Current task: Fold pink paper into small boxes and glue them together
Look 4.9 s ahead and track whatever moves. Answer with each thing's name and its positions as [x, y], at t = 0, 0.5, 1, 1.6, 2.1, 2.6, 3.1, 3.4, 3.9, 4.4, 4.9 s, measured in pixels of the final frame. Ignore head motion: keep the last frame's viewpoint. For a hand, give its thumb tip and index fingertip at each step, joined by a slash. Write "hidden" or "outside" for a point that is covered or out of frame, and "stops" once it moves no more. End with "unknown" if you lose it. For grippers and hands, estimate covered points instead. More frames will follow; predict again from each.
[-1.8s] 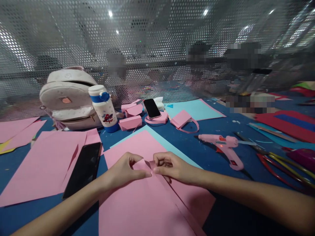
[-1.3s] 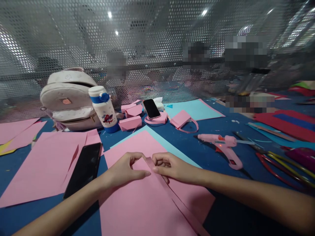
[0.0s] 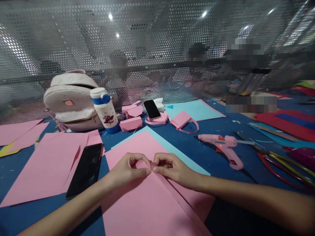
pink paper sheet: [147, 206] [145, 207] [144, 208] [151, 206] [148, 205] [149, 206] [149, 193] [149, 194] [177, 189] [174, 182] [175, 187]
left hand: [151, 171]/[150, 171] [150, 172]/[150, 168] [153, 176]/[154, 175] [150, 171]/[151, 178] [152, 173]/[152, 172] [154, 172]/[150, 177] [143, 153]/[135, 162] [132, 143]/[133, 135] [159, 170]/[143, 169] [141, 168]/[139, 170] [143, 165]/[142, 169]
right hand: [151, 169]/[159, 171] [150, 168]/[157, 168] [148, 169]/[162, 173] [151, 163]/[162, 171] [150, 164]/[159, 170] [151, 164]/[160, 169] [152, 166]/[155, 164] [161, 165]/[171, 163] [155, 150]/[148, 148] [154, 176]/[148, 173] [154, 172]/[145, 170]

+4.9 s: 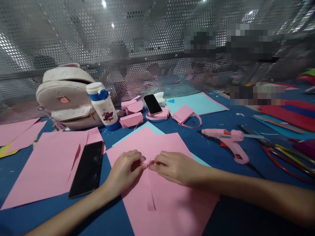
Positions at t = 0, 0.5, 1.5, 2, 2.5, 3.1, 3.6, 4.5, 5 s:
pink paper sheet: [180, 184] [180, 184] [180, 186] [181, 189] [181, 189] [181, 191] [181, 192] stops
narrow pink paper strip: [149, 180] [149, 181] [149, 184] [150, 185] [150, 185] [150, 187] [151, 188] [149, 186] [147, 184]
left hand: [146, 162]/[145, 166] [144, 165]/[143, 168] [148, 173]/[143, 171] [147, 171]/[143, 177] [147, 172]/[144, 179] [147, 179]/[147, 187] [148, 182]/[147, 189] [145, 180]/[146, 189] [144, 174]/[141, 179]
right hand: [158, 169]/[148, 167] [158, 169]/[148, 167] [159, 173]/[157, 174] [159, 176]/[154, 175] [159, 174]/[150, 172] [160, 177]/[153, 177] [160, 176]/[152, 178] [162, 184]/[153, 182] [159, 180]/[153, 179]

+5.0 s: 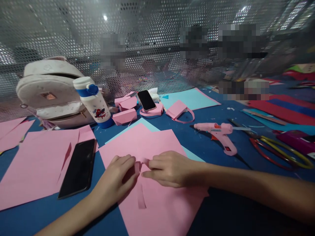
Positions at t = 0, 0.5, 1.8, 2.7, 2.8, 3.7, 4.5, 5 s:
pink paper sheet: [172, 187] [172, 187] [172, 189] [173, 190] [173, 190] [173, 184] [172, 180] [170, 205]
narrow pink paper strip: [139, 179] [139, 179] [141, 180] [140, 179] [140, 179] [124, 147] [117, 142] [117, 142]
left hand: [137, 170]/[134, 175] [138, 172]/[131, 176] [137, 179]/[137, 187] [139, 178]/[136, 187] [140, 179]/[135, 186] [113, 151]/[109, 155] [108, 176]/[109, 180] [137, 177]/[137, 171]
right hand: [152, 174]/[146, 173] [153, 174]/[143, 174] [153, 176]/[143, 177] [154, 180]/[144, 180] [155, 181]/[145, 182] [158, 182]/[152, 180] [151, 188]/[139, 176] [145, 169]/[141, 169]

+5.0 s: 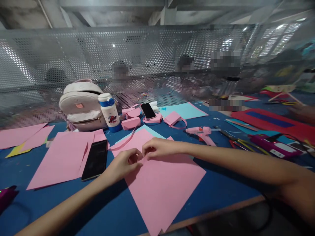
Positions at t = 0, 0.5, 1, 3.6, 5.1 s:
pink paper sheet: [166, 182] [167, 178] [163, 176] [161, 162] [165, 167]
left hand: [143, 163]/[142, 160] [140, 155]/[145, 156] [143, 155]/[150, 152] unknown
right hand: [148, 158]/[145, 159] [161, 151]/[158, 153] [158, 150]/[153, 152] [160, 163]/[151, 152] [174, 147]/[168, 144]

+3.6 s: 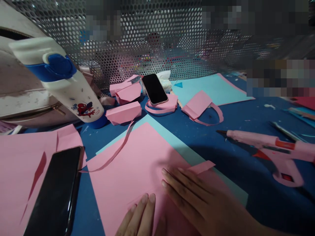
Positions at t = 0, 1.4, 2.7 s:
pink paper sheet: [185, 213] outside outside
right hand: [180, 209]/[162, 183] [216, 183]/[198, 168] [181, 210]/[169, 201]

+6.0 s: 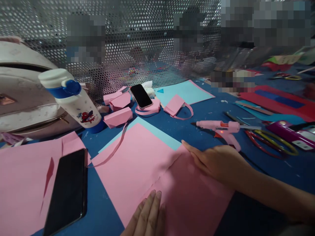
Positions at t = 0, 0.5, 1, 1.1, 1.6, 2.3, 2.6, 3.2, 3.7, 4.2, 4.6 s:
pink paper sheet: [187, 200] [181, 210] [181, 213] [181, 214] [179, 215] [175, 209] [175, 210] [175, 207] [177, 207] [175, 202] [173, 199]
right hand: [193, 154]/[183, 142] [187, 147]/[190, 149] [175, 161]/[176, 162] [171, 159]/[172, 163] [148, 170]/[152, 173] [152, 168]/[152, 173] [154, 172]/[151, 174] [175, 177]/[160, 166] [173, 169]/[158, 166] [159, 169]/[157, 171] [156, 168]/[159, 172]

